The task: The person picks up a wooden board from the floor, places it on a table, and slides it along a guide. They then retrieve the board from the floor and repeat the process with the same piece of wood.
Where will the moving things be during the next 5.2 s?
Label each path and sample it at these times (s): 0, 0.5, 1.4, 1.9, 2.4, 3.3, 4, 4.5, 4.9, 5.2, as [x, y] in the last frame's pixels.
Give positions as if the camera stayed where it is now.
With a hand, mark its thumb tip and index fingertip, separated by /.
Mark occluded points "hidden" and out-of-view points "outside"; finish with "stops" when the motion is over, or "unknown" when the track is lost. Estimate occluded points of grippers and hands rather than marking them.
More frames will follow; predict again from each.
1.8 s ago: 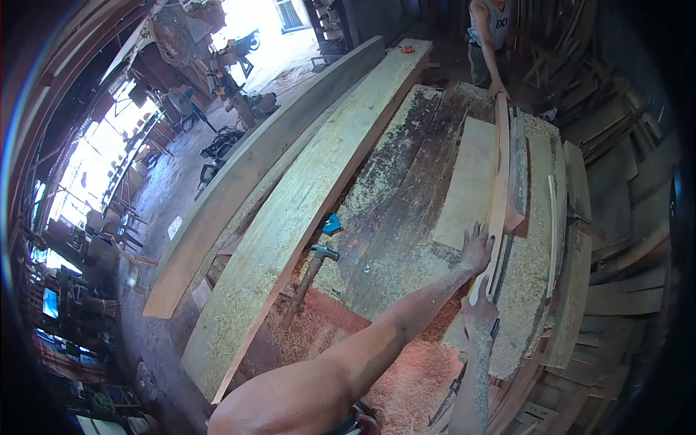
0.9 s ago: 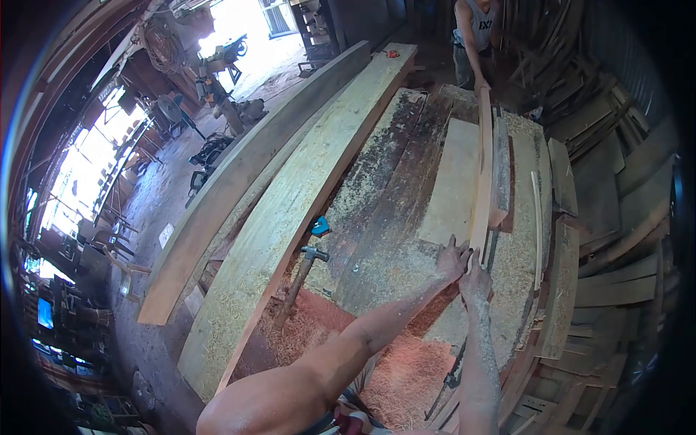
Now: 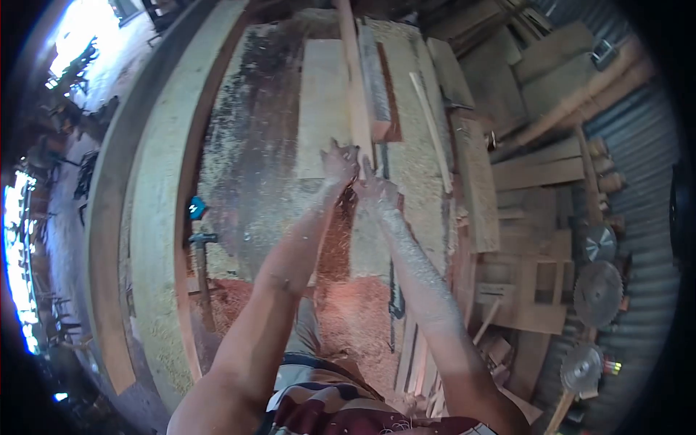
long narrow wooden board: [352, 60] [350, 65] [347, 50] [346, 37] [344, 28] hidden hidden hidden hidden hidden
left hand: [358, 153]/[353, 147] [356, 146]/[352, 144] [353, 125]/[350, 126] [352, 114]/[350, 115] [353, 182]/[352, 184] outside outside outside outside outside/[354, 429]
right hand: [359, 180]/[368, 155] [358, 165]/[366, 140] [353, 137]/[365, 118] [349, 336]/[361, 314] [361, 366]/[370, 345] [348, 410]/[344, 396] outside outside outside outside

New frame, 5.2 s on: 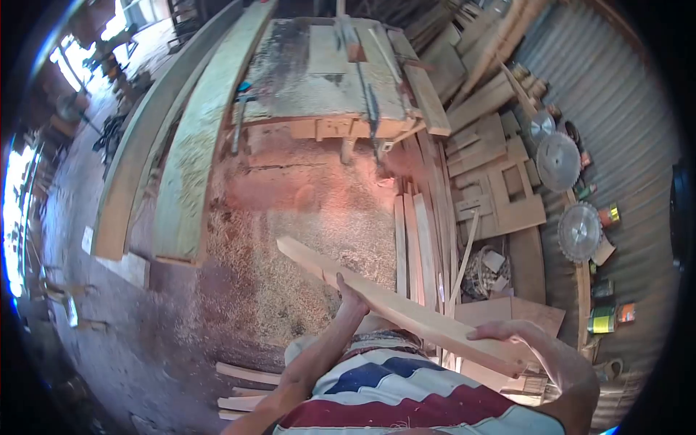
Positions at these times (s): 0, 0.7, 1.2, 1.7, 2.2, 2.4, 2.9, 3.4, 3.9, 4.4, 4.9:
long yellowish wooden board: [386, 304] [377, 141] [366, 115] [361, 109] [361, 104] [360, 100] [356, 90] [354, 84] [353, 79] [350, 67] [349, 63]
left hand: [336, 275]/[355, 272] [368, 131]/[360, 142] [366, 102]/[357, 89] [359, 100]/[349, 84] [359, 93]/[351, 79] [360, 89]/[351, 76] [357, 85]/[348, 71] [354, 80]/[346, 67] [352, 74]/[345, 63] [353, 70]/[338, 58] [353, 67]/[337, 55]
right hand: [469, 340]/[470, 337] [404, 271]/[412, 268] [375, 208]/[379, 208] [369, 199]/[372, 200] [368, 190]/[372, 190] [366, 190]/[370, 190] [364, 179]/[369, 181] [363, 166]/[367, 168] [362, 155]/[365, 157] [361, 143]/[362, 148] [361, 133]/[361, 139]

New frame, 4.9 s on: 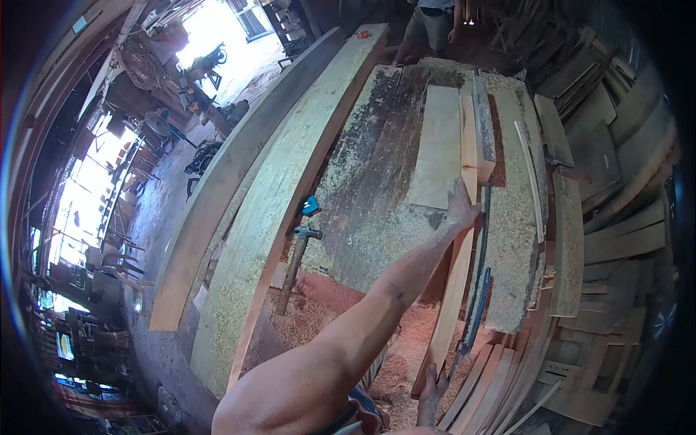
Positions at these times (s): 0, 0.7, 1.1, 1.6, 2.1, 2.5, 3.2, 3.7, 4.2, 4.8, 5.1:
long yellowish wooden board: [467, 231] [466, 225] [467, 213] [468, 195] [468, 186] [469, 178] [469, 164] [468, 158] [468, 149] [468, 138] [468, 135]
left hand: [479, 206]/[458, 175] [471, 260]/[453, 233] [473, 246]/[454, 217] [476, 229]/[454, 204] [477, 218]/[456, 193] [479, 206]/[457, 186] [481, 199]/[461, 180] [462, 243]/[454, 220] [465, 230]/[455, 206] [468, 210]/[457, 188] [469, 199]/[457, 178]
right hand: [435, 367]/[437, 360] [441, 343]/[444, 336] [445, 327]/[447, 325] [445, 312]/[463, 314] [435, 330]/[448, 308] [436, 315]/[460, 290] [442, 293]/[465, 268] [451, 284]/[466, 254] [454, 270]/[468, 242] [457, 248]/[470, 222] [457, 236]/[472, 212]

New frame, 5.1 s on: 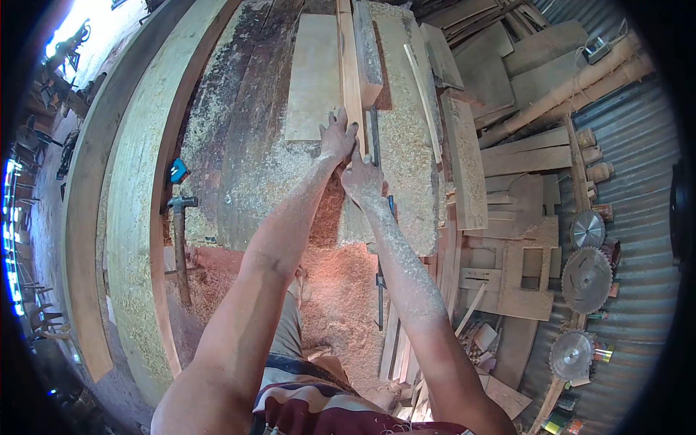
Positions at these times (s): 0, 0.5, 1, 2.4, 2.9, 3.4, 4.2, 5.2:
long yellowish wooden board: [350, 59] [348, 41] [344, 13] [343, 12] [326, 6] stops
left hand: [356, 126]/[339, 105] [355, 108]/[339, 89] [344, 116]/[343, 114] [320, 156]/[321, 165] [244, 348]/[242, 347] [297, 408]/[295, 405] outside outside
right hand: [349, 168]/[362, 140] [344, 148]/[359, 119] [349, 129]/[358, 99] [351, 98]/[356, 80] [352, 295]/[348, 275] [335, 388]/[327, 369] [339, 420]/[332, 411] outside

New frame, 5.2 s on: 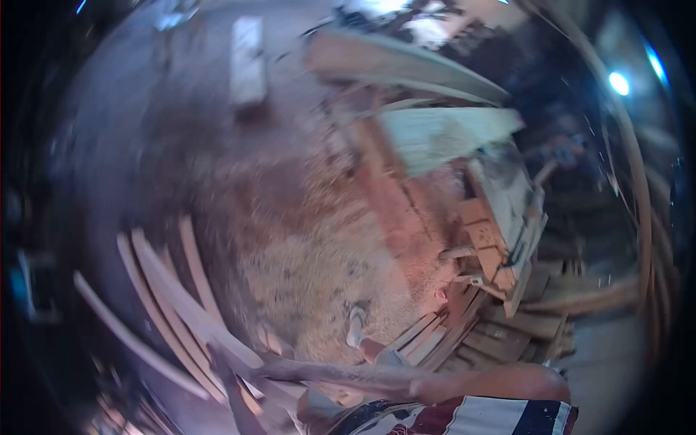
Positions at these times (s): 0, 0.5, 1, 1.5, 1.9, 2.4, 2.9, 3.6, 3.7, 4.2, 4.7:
long pale pinkish wooden board: [204, 324] [406, 338] [463, 313] [472, 270] [481, 261] [478, 257] [483, 253] [489, 248] [489, 247] [491, 244] [491, 241]
left hand: [218, 348]/[217, 342] [366, 293]/[374, 292] [487, 280]/[478, 293] [515, 250]/[498, 261] [521, 250]/[517, 240] [513, 249]/[515, 234] [518, 244]/[519, 231] [519, 239]/[520, 226] [520, 238]/[522, 225] [518, 235]/[518, 219] [521, 231]/[520, 217]
right hand: [264, 369]/[265, 365] [508, 353]/[480, 368] [509, 416]/[492, 417] [480, 349]/[466, 352] [488, 310]/[480, 310] [483, 302]/[475, 306] [490, 294]/[483, 296] [493, 287]/[487, 289] [494, 286]/[488, 287] [478, 288]/[472, 289] [474, 283]/[470, 284]

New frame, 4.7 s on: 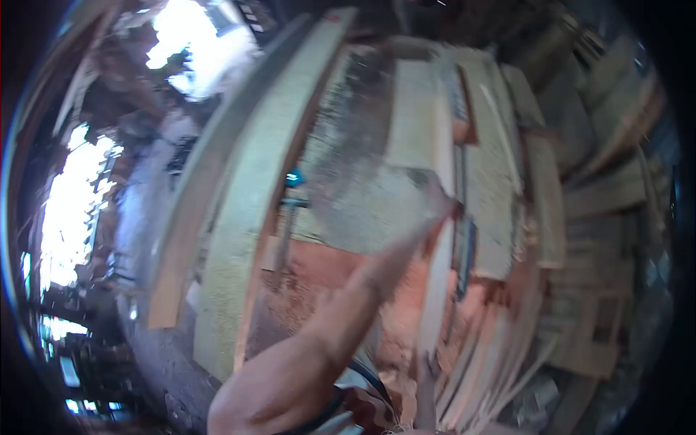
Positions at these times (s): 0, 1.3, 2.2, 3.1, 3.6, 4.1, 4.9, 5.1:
long pale pinkish wooden board: [445, 225] [445, 177] [444, 157] [441, 121] [440, 116] [438, 108] [437, 99] [436, 96]
left hand: [452, 203]/[434, 178] [455, 149]/[432, 129] [453, 186]/[434, 165] [453, 154]/[432, 136] [451, 159]/[426, 143] [441, 174]/[435, 159] [441, 156]/[435, 144] [440, 151]/[434, 139]
right hand: [422, 352]/[427, 346] [436, 294]/[438, 291] [432, 260]/[457, 261] [431, 241]/[450, 214] [428, 227]/[447, 201] [430, 213]/[450, 187] [434, 191]/[450, 167] [432, 183]/[448, 161]

